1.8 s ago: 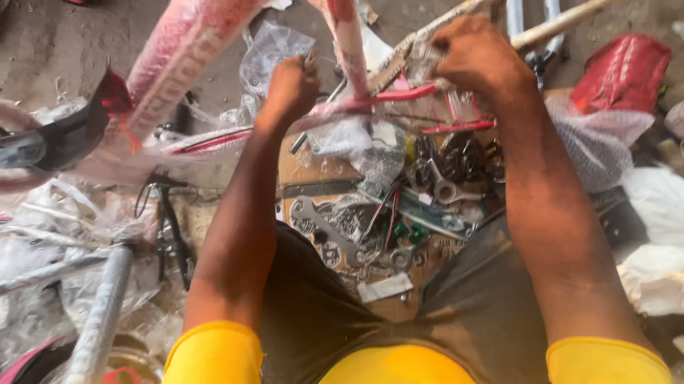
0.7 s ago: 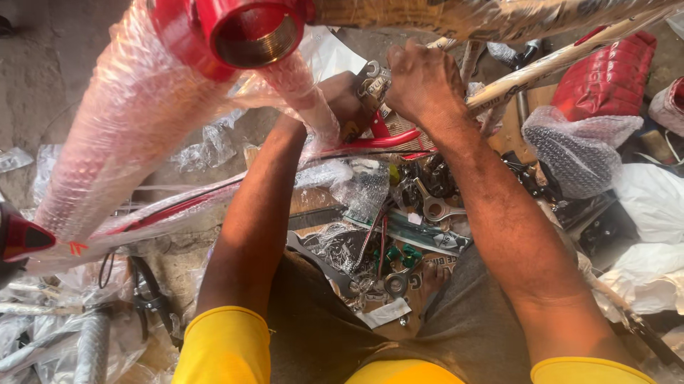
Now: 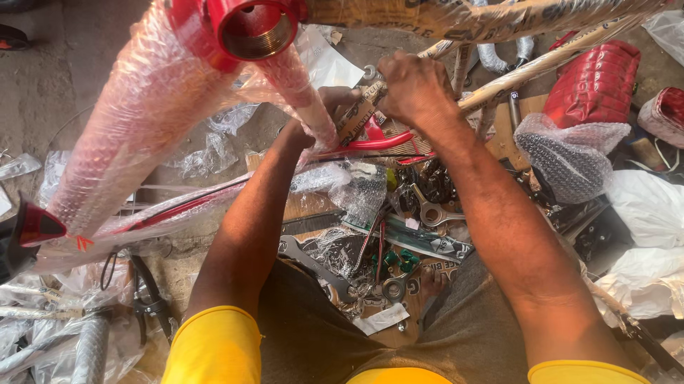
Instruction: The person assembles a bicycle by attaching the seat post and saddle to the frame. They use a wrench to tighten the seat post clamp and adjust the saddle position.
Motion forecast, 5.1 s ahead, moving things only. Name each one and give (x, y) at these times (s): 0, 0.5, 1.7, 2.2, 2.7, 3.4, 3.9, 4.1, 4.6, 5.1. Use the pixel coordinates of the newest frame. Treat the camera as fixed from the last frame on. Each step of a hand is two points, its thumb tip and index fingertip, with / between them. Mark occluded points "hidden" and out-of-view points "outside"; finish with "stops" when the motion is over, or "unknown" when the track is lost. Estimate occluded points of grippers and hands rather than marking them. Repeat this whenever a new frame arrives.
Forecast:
small silver wrench: (371, 74) (372, 77) (373, 61) (370, 61) (372, 56) (389, 95) (414, 105) (431, 118) (476, 153) (442, 165)
piece of printed brown paper wrapping: (356, 115) (357, 113) (358, 91) (320, 49) (245, 113) (285, 236) hidden hidden hidden hidden
left hand: (351, 104)/(359, 109) (360, 72)/(372, 79) (372, 101)/(364, 90) (347, 58)/(348, 54) (231, 79)/(240, 73) (296, 185)/(293, 184) (292, 146)/(282, 138) (373, 193)/(367, 171) (378, 155)/(372, 127) (377, 149)/(370, 129)
right hand: (391, 102)/(388, 74) (384, 109)/(383, 73) (371, 99)/(381, 43) (389, 82)/(379, 59) (385, 80)/(380, 69) (400, 98)/(393, 101) (421, 126)/(421, 107) (415, 169)/(409, 146) (467, 163)/(478, 150) (439, 179)/(443, 157)

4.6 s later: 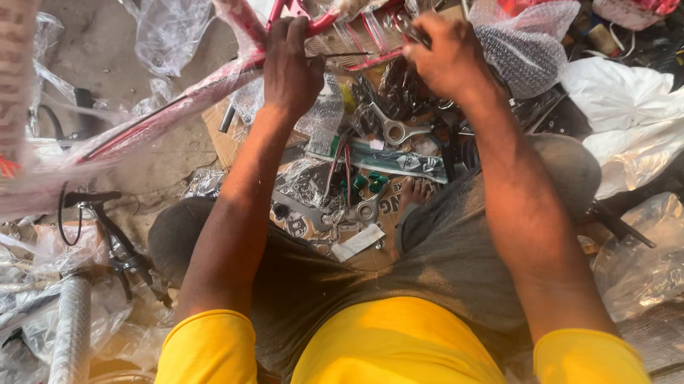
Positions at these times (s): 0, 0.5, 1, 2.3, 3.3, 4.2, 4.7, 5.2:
red bicycle frame in protective wrap: (256, 48) (262, 50) (264, 60) (263, 52) (263, 52) (263, 52) (263, 52) (260, 46)
small silver wrench: (413, 32) (386, 60) (392, 59) hidden hidden hidden hidden hidden
black plastic mudguard: (466, 151) (466, 151) (466, 151) (456, 146) (362, 59) (343, 49) (375, 25) (387, 15)
left hand: (319, 57)/(304, 20) (317, 50)/(304, 25) (331, 72)/(318, 46) (374, 90)/(359, 72) (278, 70)/(272, 63) (280, 104)/(277, 87) (293, 93)/(280, 59) (305, 72)/(291, 31)
right hand: (406, 45)/(414, 29) (385, 76)/(387, 51) (392, 68)/(393, 56) (450, 120)/(455, 106) (382, 48)/(386, 50) (322, 72)/(324, 82) (372, 29)/(373, 24) (389, 23)/(400, 14)

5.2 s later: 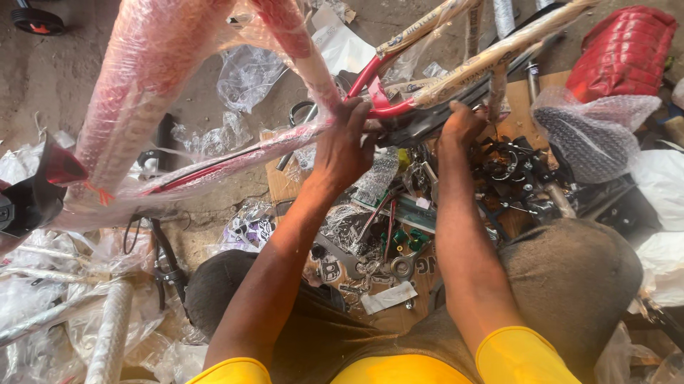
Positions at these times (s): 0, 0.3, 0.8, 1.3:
black plastic mudguard: (460, 96) (465, 78) (448, 87) (444, 95)
right hand: (457, 95)/(469, 87) (470, 94)/(470, 91) (450, 99)/(448, 99) (416, 106)/(423, 112)

